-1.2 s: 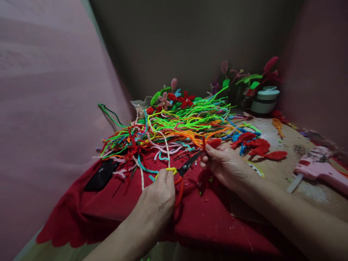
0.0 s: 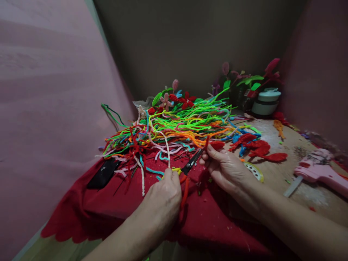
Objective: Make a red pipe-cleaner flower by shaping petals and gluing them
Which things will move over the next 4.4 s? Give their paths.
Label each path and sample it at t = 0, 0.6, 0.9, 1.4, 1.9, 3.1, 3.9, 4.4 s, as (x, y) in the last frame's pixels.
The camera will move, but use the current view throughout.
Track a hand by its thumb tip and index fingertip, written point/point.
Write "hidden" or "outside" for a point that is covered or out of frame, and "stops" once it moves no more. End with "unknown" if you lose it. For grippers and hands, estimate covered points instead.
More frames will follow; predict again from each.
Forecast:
scissors with red and yellow handles: (185, 170) (186, 170) (186, 169) (158, 144) (158, 146) (155, 148) stops
red pipe-cleaner petal: (215, 146) (216, 146) (217, 146) (215, 144) (211, 144) (199, 144) (203, 165) (206, 173)
left hand: (169, 188)/(176, 185) (171, 186)/(178, 183) (173, 186)/(179, 186) (151, 156)/(153, 157) (162, 149)/(163, 150) (199, 148)/(202, 149) (203, 149)/(201, 151) (202, 152)/(202, 156)
right hand: (206, 144)/(210, 147) (206, 145)/(210, 145) (205, 145)/(210, 146) (203, 146)/(205, 149) (206, 146)/(208, 149) (196, 153)/(199, 157) (194, 158)/(204, 168) (196, 166)/(202, 167)

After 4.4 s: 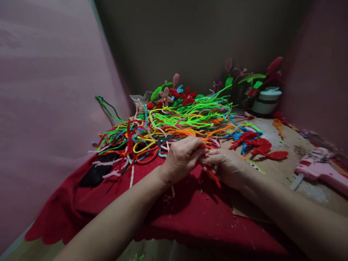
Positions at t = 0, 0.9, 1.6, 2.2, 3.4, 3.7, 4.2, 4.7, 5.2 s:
red pipe-cleaner petal: (210, 170) (211, 143) (216, 147) (215, 145) (208, 149) (218, 143) (216, 144) (214, 145) (203, 122)
left hand: (206, 149)/(205, 152) (202, 148)/(199, 153) (203, 151)/(201, 158) (204, 150)/(204, 152) (204, 154)/(201, 156) (196, 137)/(197, 150) (204, 151)/(203, 165) (207, 154)/(205, 166) (203, 133)/(200, 139)
right hand: (200, 162)/(205, 164) (202, 150)/(204, 150) (205, 149)/(207, 151) (205, 147)/(205, 148) (208, 151)/(211, 152) (208, 148)/(208, 147) (205, 149)/(205, 150) (206, 149)/(206, 152) (190, 181)/(206, 187)

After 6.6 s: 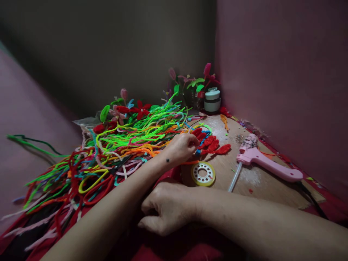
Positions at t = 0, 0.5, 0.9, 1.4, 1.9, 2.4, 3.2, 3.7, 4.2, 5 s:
long red pipe cleaner: hidden hidden hidden hidden hidden (157, 134) (145, 129) (128, 164) (136, 163) (161, 195)
left hand: (193, 146)/(199, 147) (122, 144)/(127, 150) (119, 153)/(121, 143) (138, 164)/(139, 162) (137, 165)/(138, 158) (154, 146)/(158, 143) (146, 146)/(145, 134) (103, 142)/(104, 143) (92, 144)/(92, 143) (134, 153)/(132, 156)
right hand: (143, 229)/(158, 224) (146, 224)/(161, 222) (137, 211)/(157, 214) (153, 138)/(157, 143) (174, 134)/(169, 136) (159, 130)/(159, 130) (157, 126)/(160, 121) (142, 177)/(155, 180) (149, 181)/(156, 185) (136, 168)/(138, 171)

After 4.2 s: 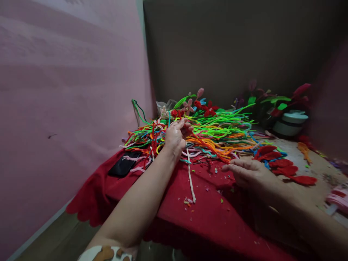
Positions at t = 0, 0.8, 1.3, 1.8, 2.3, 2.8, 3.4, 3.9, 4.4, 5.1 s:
scissors with red and yellow handles: (174, 150) (174, 150) (174, 150) (174, 150) (176, 151) (176, 147) (199, 152) (202, 152) (203, 153) (203, 155)
long red pipe cleaner: (209, 147) (242, 182) (252, 183) (243, 186) (255, 187) (252, 181) (251, 179) (250, 180) stops
left hand: (184, 120)/(186, 120) (216, 139)/(218, 140) (221, 140)/(218, 142) (217, 137)/(215, 136) (170, 153)/(171, 151) (171, 155)/(167, 153) (185, 153)/(186, 153) (188, 153)/(188, 155) (188, 154)/(189, 157) (189, 158)/(189, 161)
right hand: (227, 166)/(223, 173) (227, 150)/(221, 153) (223, 151)/(227, 156) (231, 150)/(230, 150) (233, 154)/(232, 155) (232, 155)/(229, 154) (231, 151)/(231, 157) (229, 154)/(232, 161) (229, 154)/(229, 158) (228, 154)/(232, 163)

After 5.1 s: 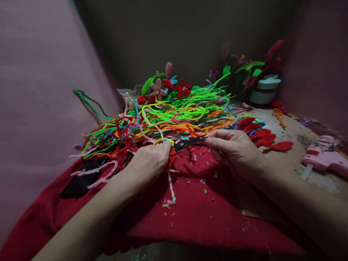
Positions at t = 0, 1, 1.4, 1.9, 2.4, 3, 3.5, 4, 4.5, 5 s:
scissors with red and yellow handles: (178, 146) (173, 144) (174, 146) (162, 129) (166, 131) (139, 118) (103, 70) (175, 107) (114, 103) (65, 102)
long red pipe cleaner: (232, 168) (232, 171) (233, 173) (233, 175) (229, 184) (232, 176) (234, 177) (209, 164) (175, 164) (159, 160)
left hand: (163, 153)/(164, 155) (160, 149)/(162, 151) (160, 152)/(163, 153) (165, 143)/(163, 140) (190, 149)/(188, 149) (128, 127)/(129, 126) (112, 91)/(110, 97) (178, 129)/(177, 131) (139, 130)/(141, 134) (111, 129)/(113, 134)
right hand: (204, 140)/(209, 149) (204, 137)/(206, 142) (204, 141)/(206, 144) (202, 144)/(203, 151) (193, 158)/(195, 162) (199, 147)/(209, 155) (202, 145)/(206, 147) (186, 137)/(188, 132) (149, 132)/(156, 130) (134, 130)/(147, 126)

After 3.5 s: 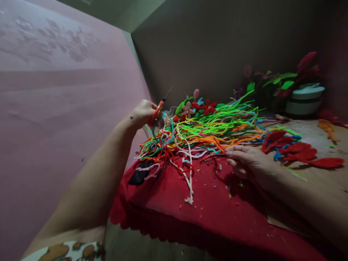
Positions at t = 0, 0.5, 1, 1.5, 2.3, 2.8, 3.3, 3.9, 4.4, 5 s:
scissors with red and yellow handles: (160, 107) (202, 127) (172, 126) (158, 127) (146, 130) (177, 125) (194, 127) (215, 143) (215, 145) (216, 146)
long red pipe cleaner: (254, 181) (227, 166) (203, 164) (192, 160) (213, 129) (225, 166) (250, 171) (271, 167) (260, 169) (257, 170)
left hand: (162, 117)/(161, 120) (204, 141)/(203, 142) (179, 141)/(180, 143) (166, 140)/(166, 143) (156, 139)/(155, 139) (197, 134)/(193, 133) (205, 132)/(197, 136) (203, 153)/(206, 149) (199, 154)/(205, 151) (200, 151)/(204, 150)
right hand: (224, 153)/(229, 155) (210, 146)/(211, 143) (186, 142)/(189, 141) (178, 141)/(184, 138) (207, 115)/(209, 109) (205, 141)/(218, 147) (231, 139)/(237, 143) (238, 135)/(245, 139) (235, 140)/(235, 137) (233, 140)/(237, 141)

